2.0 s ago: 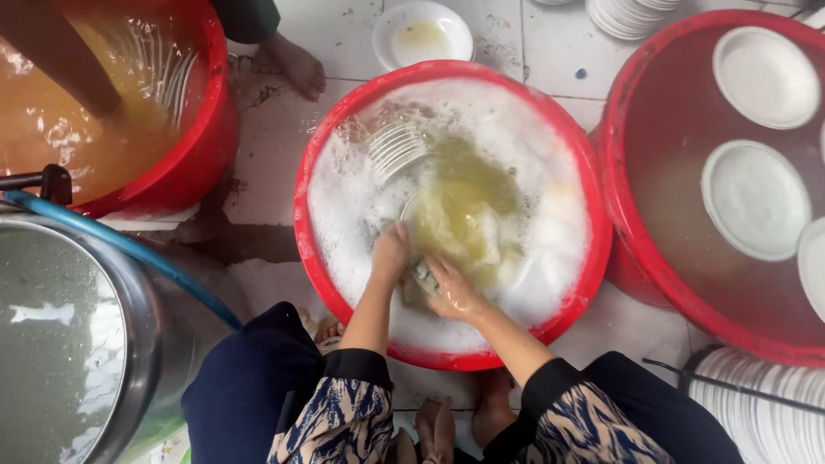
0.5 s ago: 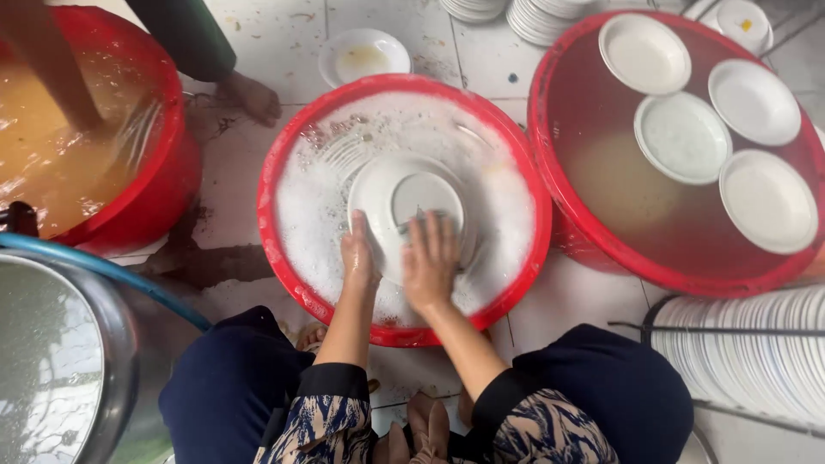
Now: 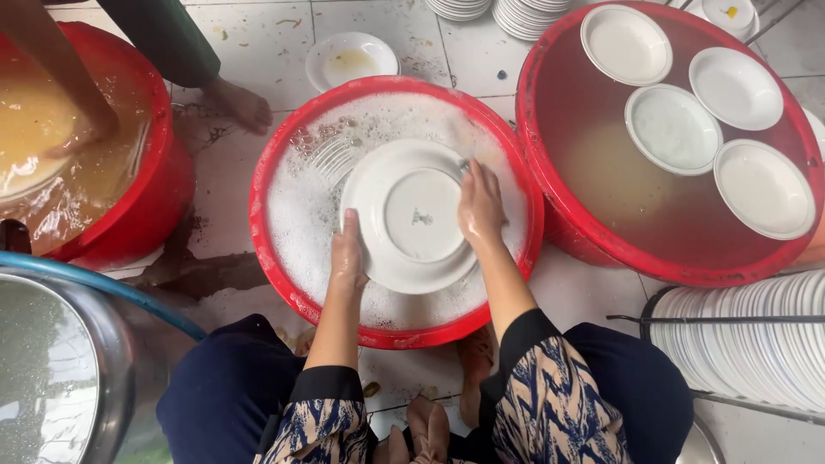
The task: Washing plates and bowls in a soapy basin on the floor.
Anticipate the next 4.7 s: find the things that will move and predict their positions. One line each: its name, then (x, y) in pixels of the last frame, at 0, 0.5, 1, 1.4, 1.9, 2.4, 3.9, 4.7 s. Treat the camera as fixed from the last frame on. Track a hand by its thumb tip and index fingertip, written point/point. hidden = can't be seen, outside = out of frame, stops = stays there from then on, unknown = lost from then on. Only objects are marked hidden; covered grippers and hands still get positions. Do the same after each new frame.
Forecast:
grey-green scrubbing cloth: (465, 168) (501, 191) (537, 214) (565, 232) (550, 202) hidden hidden (493, 210)
white plate: (410, 217) (417, 227) (397, 207) (514, 173) (616, 145) (616, 145) (616, 145) hidden
left hand: (346, 211)/(364, 213) (348, 211)/(367, 212) (343, 207)/(361, 212) (375, 201)/(380, 195) (372, 258)/(355, 245) (366, 261)/(363, 248) (379, 253)/(370, 248) (350, 239)/(360, 240)
right hand: (463, 181)/(470, 160) (410, 184)/(411, 165) (388, 253)/(370, 228) (550, 200)/(563, 184) (549, 202)/(563, 183) (388, 256)/(388, 232) (397, 257)/(389, 246) (468, 206)/(476, 203)

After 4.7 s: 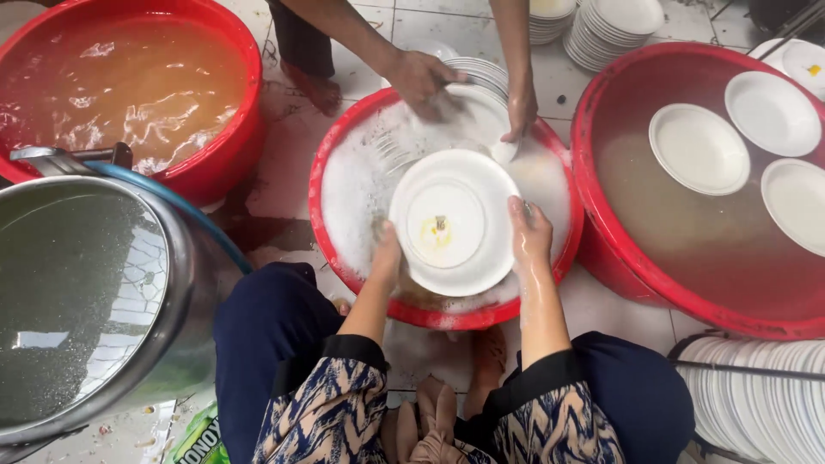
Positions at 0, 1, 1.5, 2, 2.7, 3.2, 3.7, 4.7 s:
grey-green scrubbing cloth: (528, 213) (416, 229) (520, 239) (600, 246) hidden hidden hidden hidden
white plate: (455, 222) (429, 208) (456, 186) (625, 215) (712, 181) stops
left hand: (391, 222)/(399, 226) (385, 199)/(410, 210) (436, 213)/(445, 216) (422, 240)/(413, 218) (384, 258)/(374, 235) (394, 269)/(392, 264) (393, 265)/(399, 266) (395, 223)/(402, 231)
right hand: (506, 204)/(513, 206) (415, 247)/(424, 216) (455, 233)/(472, 218) (622, 240)/(618, 225) (448, 259)/(454, 226) (451, 265)/(455, 249) (432, 307)/(437, 310) (457, 223)/(471, 208)

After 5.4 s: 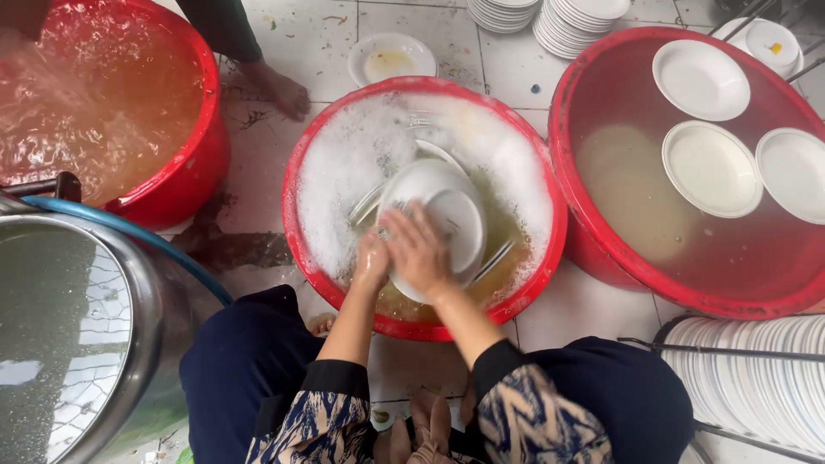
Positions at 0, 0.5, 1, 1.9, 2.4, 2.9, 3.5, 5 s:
grey-green scrubbing cloth: (387, 232) (417, 224) (580, 249) hidden hidden hidden hidden (531, 214)
white plate: (433, 229) (430, 206) (578, 193) (640, 181) (640, 181) hidden hidden hidden
white plate with gold mark: hidden hidden hidden hidden hidden hidden (330, 96) (458, 194)
left hand: (378, 217)/(395, 219) (401, 215)/(414, 223) (452, 238)/(445, 213) (377, 269)/(377, 269) (384, 280)/(383, 276) (384, 269)/(377, 263) (378, 262)/(375, 265) (422, 213)/(389, 204)
right hand: (394, 238)/(391, 215) (420, 237)/(439, 208) (604, 232)/(597, 212) (410, 268)/(410, 247) (449, 284)/(451, 282) (450, 286)/(447, 272) (487, 271)/(485, 274) (517, 222)/(525, 216)

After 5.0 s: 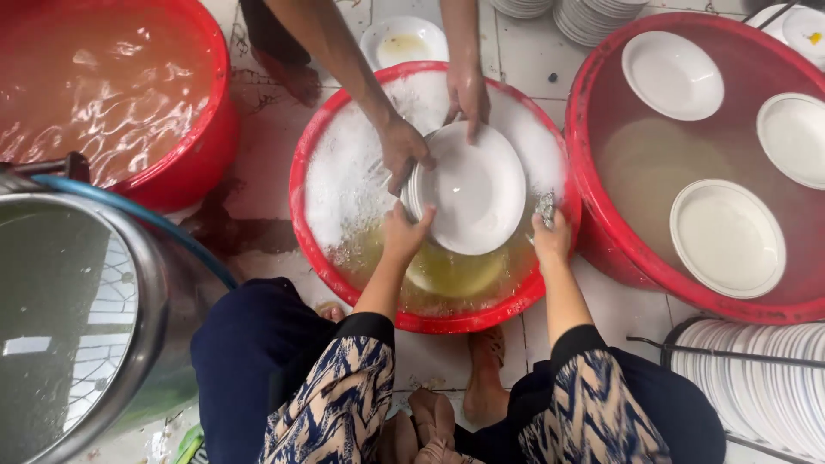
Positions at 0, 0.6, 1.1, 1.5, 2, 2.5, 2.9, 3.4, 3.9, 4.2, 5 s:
grey-green scrubbing cloth: (544, 210) (548, 256) (481, 205) (404, 260) (402, 231) (543, 209) (548, 229) (430, 181) (468, 226) (393, 182) (417, 200)
white plate with gold mark: (469, 187) (478, 234) (442, 222) (453, 240) (449, 231) (470, 220) (427, 205) (443, 188) (425, 209) (424, 195) (423, 225)
left hand: (431, 207)/(397, 196) (456, 272)/(427, 272) (401, 244)/(376, 235) (381, 230)/(386, 231) (386, 233)/(384, 228) (405, 206)/(413, 210) (382, 190)/(399, 203) (405, 188)/(416, 198) (376, 198)/(392, 195) (364, 202)/(395, 200) (372, 215)/(367, 207)
right hand: (529, 218)/(538, 212) (520, 245)/(527, 224) (475, 224)/(488, 197) (411, 275)/(403, 250) (401, 253)/(401, 211) (514, 206)/(515, 197) (543, 227)/(555, 222) (419, 197)/(417, 181) (457, 235)/(474, 221) (386, 214)/(382, 189) (391, 247)/(406, 204)

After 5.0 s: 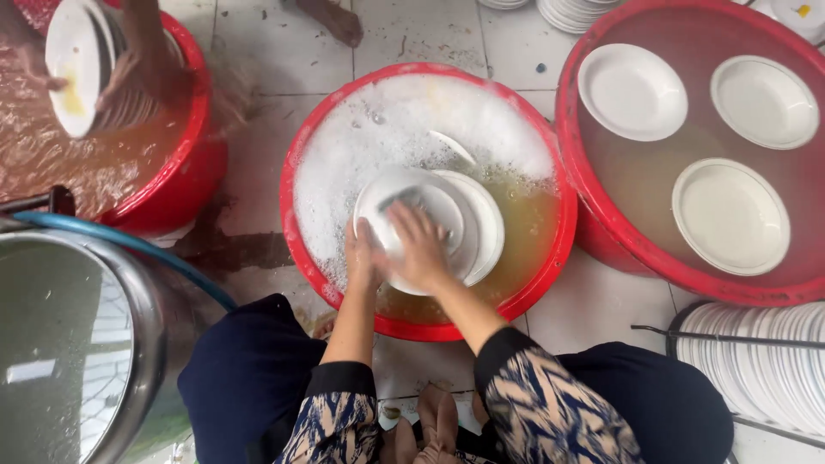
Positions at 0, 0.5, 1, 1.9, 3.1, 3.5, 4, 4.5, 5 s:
grey-green scrubbing cloth: (404, 201) (521, 212) (613, 220) (456, 192) (407, 227) (475, 133) (502, 242) (603, 214) (387, 212)
white plate with gold mark: (412, 226) (521, 223) (637, 184) (682, 163) (682, 163) (682, 163) (682, 163) hidden hidden
white plate: (464, 229) (432, 224) (441, 225) (438, 224) (417, 185) (421, 195) (478, 181) (651, 182) (721, 126)
white plate: hidden hidden hidden hidden hidden hidden (415, 229) (439, 224) (450, 224)
left hand: (361, 219)/(356, 212) (418, 204)/(415, 187) (395, 234)/(375, 221) (394, 228)/(379, 211) (365, 188)/(388, 199) (378, 189)/(395, 198) (486, 238)/(500, 218) (394, 238)/(379, 214) (387, 239)/(383, 239)
right hand: (381, 250)/(393, 206) (567, 228)/(574, 212) (630, 212)/(632, 207) (448, 219)/(457, 186) (415, 248)/(421, 218) (473, 151)/(473, 146) (508, 210)/(500, 204) (610, 203)/(622, 197) (398, 232)/(393, 200)

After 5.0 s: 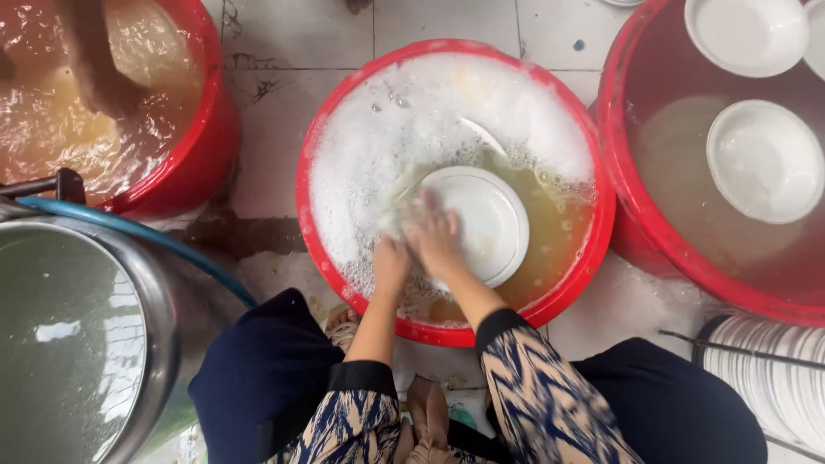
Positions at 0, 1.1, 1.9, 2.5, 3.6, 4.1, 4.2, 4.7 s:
grey-green scrubbing cloth: (402, 214) (436, 244) (452, 227) (455, 225) (498, 201) (507, 227) (509, 187) (419, 268)
white plate: (467, 228) (437, 227) (469, 221) (484, 222) (763, 193) stops
white plate: hidden (528, 285) (528, 285) (528, 285) (456, 231) (455, 240) stops
left hand: (399, 239)/(394, 238) (392, 212)/(412, 215) (405, 215)/(426, 229) (432, 222)/(449, 238) (403, 242)/(386, 223) (412, 248)/(388, 221) (412, 245)/(391, 222) (391, 223)/(399, 223)
right hand: (412, 237)/(409, 201) (442, 268)/(448, 257) (437, 262)/(438, 228) (458, 240)/(474, 207) (464, 231)/(482, 193) (467, 267)/(464, 236) (465, 237)/(470, 206) (425, 284)/(415, 250)

